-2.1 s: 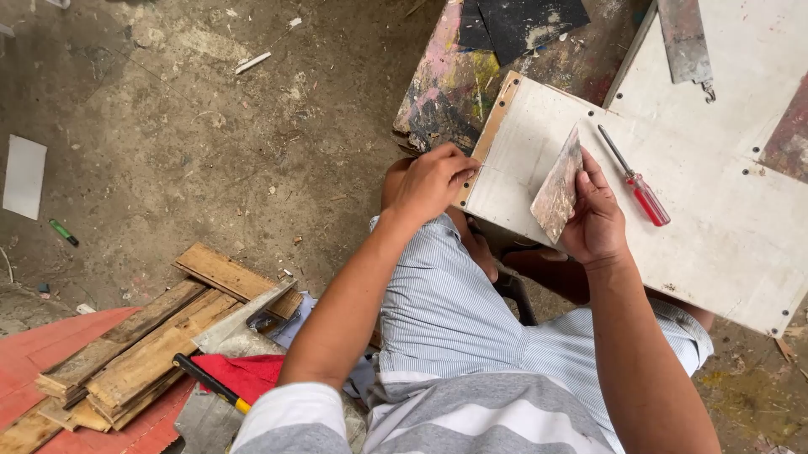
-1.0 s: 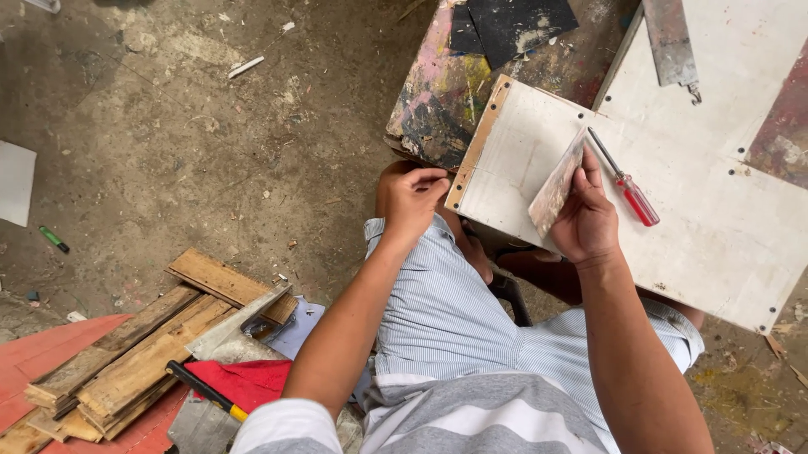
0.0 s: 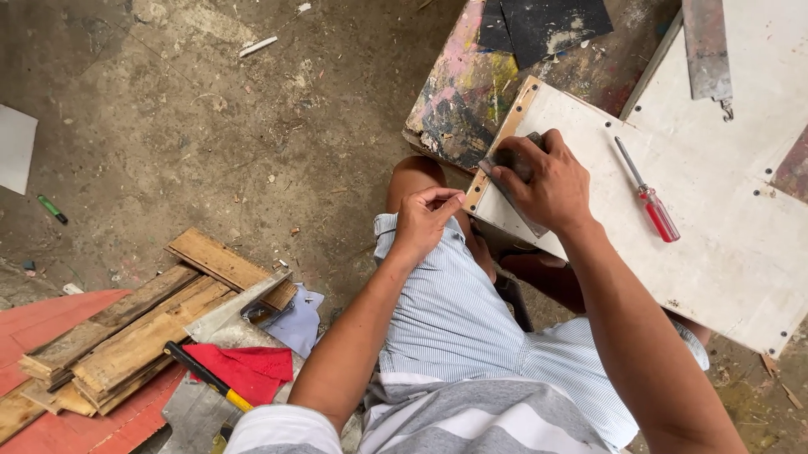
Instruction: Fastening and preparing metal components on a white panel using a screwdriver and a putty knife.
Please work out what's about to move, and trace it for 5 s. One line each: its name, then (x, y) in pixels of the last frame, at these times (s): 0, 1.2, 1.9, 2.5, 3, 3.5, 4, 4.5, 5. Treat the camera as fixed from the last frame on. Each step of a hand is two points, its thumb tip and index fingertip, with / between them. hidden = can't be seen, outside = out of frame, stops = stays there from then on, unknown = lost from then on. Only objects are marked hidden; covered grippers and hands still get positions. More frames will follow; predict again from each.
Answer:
wide metal putty scraper blade: (513, 180) (519, 186) (522, 197) (546, 191) stops
left hand: (465, 199)/(463, 192) (458, 194)/(461, 192) (457, 189)/(462, 187) (466, 173)/(466, 176) (478, 192)/(474, 175) (486, 179)/(476, 171) (481, 199)/(476, 177) (487, 173)/(469, 188) (486, 173)/(469, 177)
right hand: (492, 168)/(501, 146) (497, 180)/(510, 154) (501, 193)/(513, 168) (526, 186)/(550, 159) (526, 187)/(550, 162) (527, 187)/(552, 161) (524, 190)/(549, 164) stops

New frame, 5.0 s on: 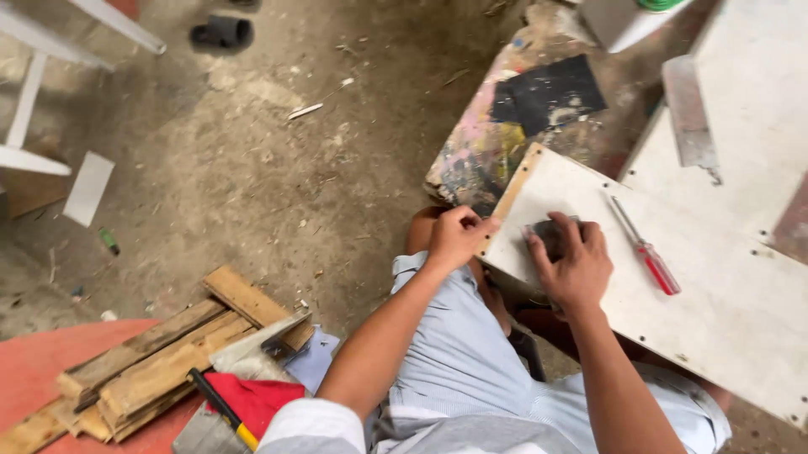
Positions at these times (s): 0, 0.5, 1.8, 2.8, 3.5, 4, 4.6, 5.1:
wide metal putty scraper blade: (552, 243) (550, 242) (545, 237) (522, 216) (500, 220) stops
red-handled screwdriver: (644, 248) (644, 248) (644, 248) (644, 248) (652, 277) (803, 358) outside outside
left hand: (498, 222)/(483, 225) (485, 246)/(487, 225) (492, 228)/(478, 237) (483, 249)/(478, 244) (468, 251)/(460, 248) (600, 270)/(606, 222) (618, 306)/(638, 279) (553, 338)/(608, 341)
right hand: (528, 238)/(552, 214) (532, 238)/(555, 214) (539, 235)/(557, 215) (532, 234)/(556, 195) (652, 295)/(662, 279) (796, 373)/(803, 360) outside outside

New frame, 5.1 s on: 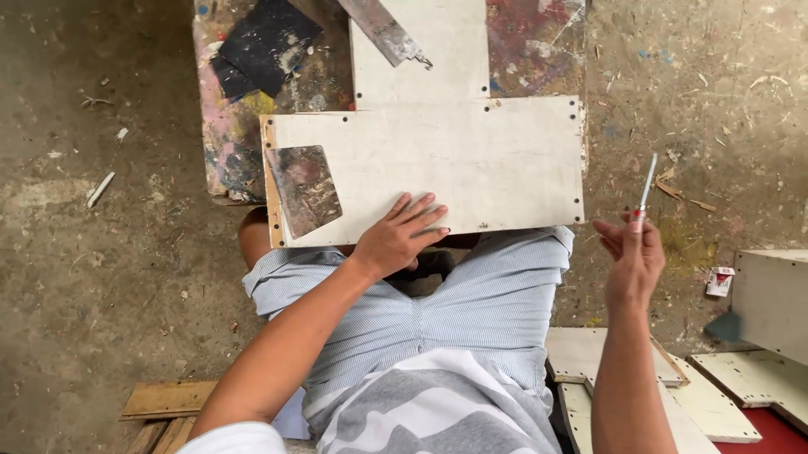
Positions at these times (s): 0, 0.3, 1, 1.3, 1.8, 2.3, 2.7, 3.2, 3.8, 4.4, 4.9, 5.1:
red-handled screwdriver: (639, 214) (624, 222) (641, 251) (635, 239) (558, 169) (407, 107) (401, 95) (357, 73) (339, 73) (353, 66) (341, 64) (332, 85)
left hand: (414, 255)/(445, 230) (440, 240)/(446, 231) (580, 223)/(573, 227) (585, 225)/(578, 223) (350, 103)/(350, 102) (362, 108)/(356, 95) (360, 108)/(356, 95) (367, 96)/(359, 87) (363, 104)/(362, 91) (367, 101)/(367, 90) (368, 104)/(361, 90) (370, 119)/(361, 96)
right hand: (636, 224)/(622, 218) (620, 227)/(616, 223) (636, 261)/(636, 257) (629, 247)/(633, 241) (567, 184)/(567, 169) (405, 108)/(409, 102) (400, 95)/(401, 86) (334, 56)/(340, 57) (302, 13)/(346, 49) outside/(347, 30) outside/(332, 37) (321, 14)/(320, 69)

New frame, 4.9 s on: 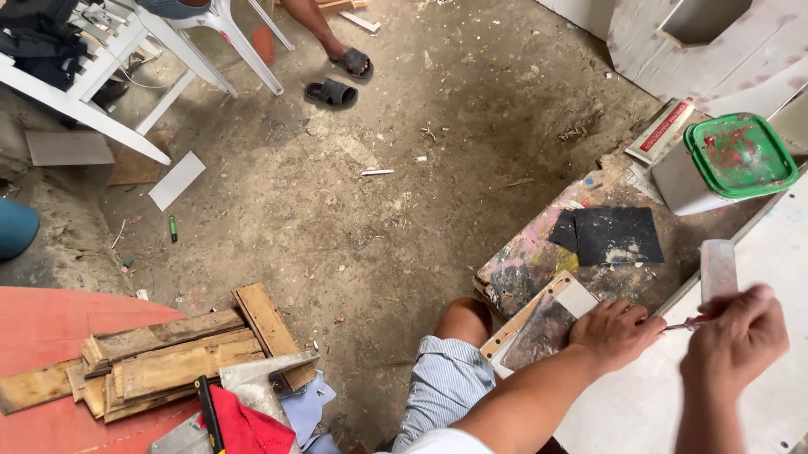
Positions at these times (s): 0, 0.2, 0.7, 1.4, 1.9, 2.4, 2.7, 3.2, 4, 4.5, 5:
red-handled screwdriver: (694, 323) (673, 328) (686, 331) (691, 322) (700, 330) (694, 330) (705, 322) (690, 319) (683, 337) (693, 334) (698, 335)
left hand: (655, 341)/(656, 325) (641, 349)/(650, 328) (654, 334)/(653, 329) (654, 337)/(648, 328) (645, 331)/(663, 325) (657, 336)/(656, 326) (662, 335)/(655, 327) (664, 336)/(652, 328) (660, 340)/(650, 327) (654, 340)/(658, 329) (653, 339)/(659, 329)
right hand: (773, 289)/(712, 306) (730, 295)/(679, 314) (732, 300)/(686, 326) (678, 278)/(698, 329) (757, 285)/(722, 331) (765, 307)/(711, 312) (751, 273)/(722, 302) (693, 272)/(684, 304) (688, 324)/(720, 351) (701, 345)/(700, 337) (713, 343)/(720, 340)

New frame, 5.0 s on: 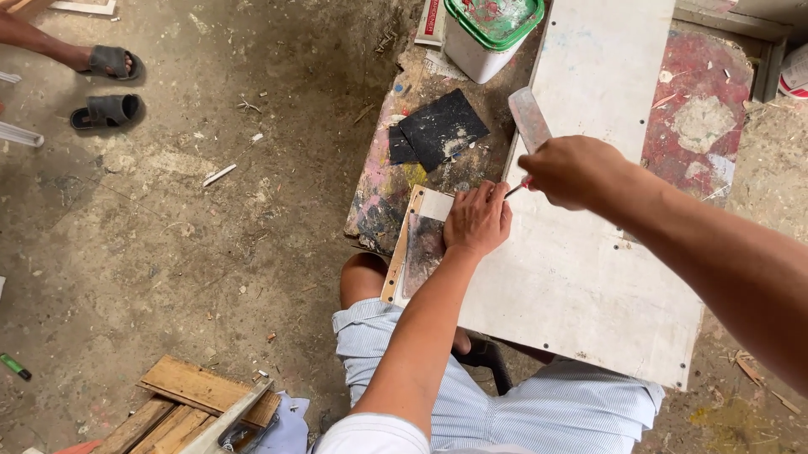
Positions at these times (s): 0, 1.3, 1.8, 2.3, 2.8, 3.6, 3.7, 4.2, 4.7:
red-handled screwdriver: (526, 183) (523, 185) (529, 185) (526, 181) (525, 175) (535, 173) (537, 170) (538, 172) (527, 190)
right hand: (537, 184)/(543, 178) (531, 187)/(541, 183) (536, 178)/(554, 179) (528, 165)/(560, 174) (511, 193)/(538, 167) (526, 182)/(535, 185) (527, 177)/(563, 170) (549, 179)/(533, 163) (532, 191)/(546, 187)

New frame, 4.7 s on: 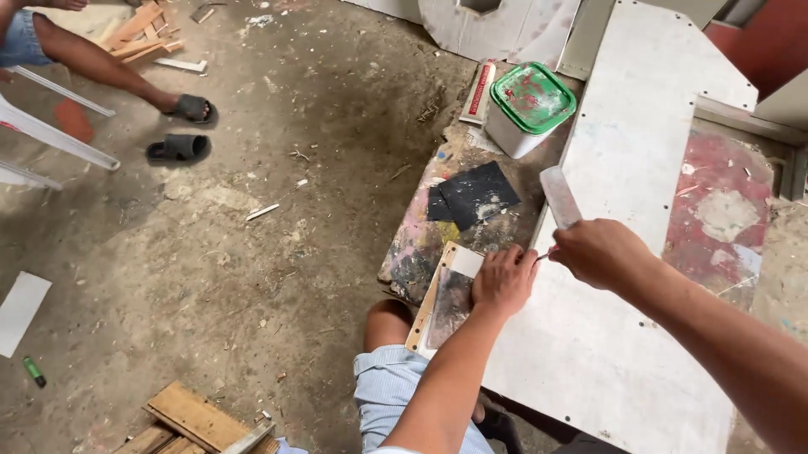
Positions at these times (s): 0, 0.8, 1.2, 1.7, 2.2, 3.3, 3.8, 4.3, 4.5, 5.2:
right hand: (558, 254)/(571, 252) (551, 249)/(576, 237) (545, 244)/(582, 235) (545, 248)/(562, 219) (545, 238)/(589, 237) (550, 234)/(588, 247) (553, 246)/(573, 236) (554, 234)/(598, 260) (553, 256)/(561, 247) (544, 233)/(574, 229)

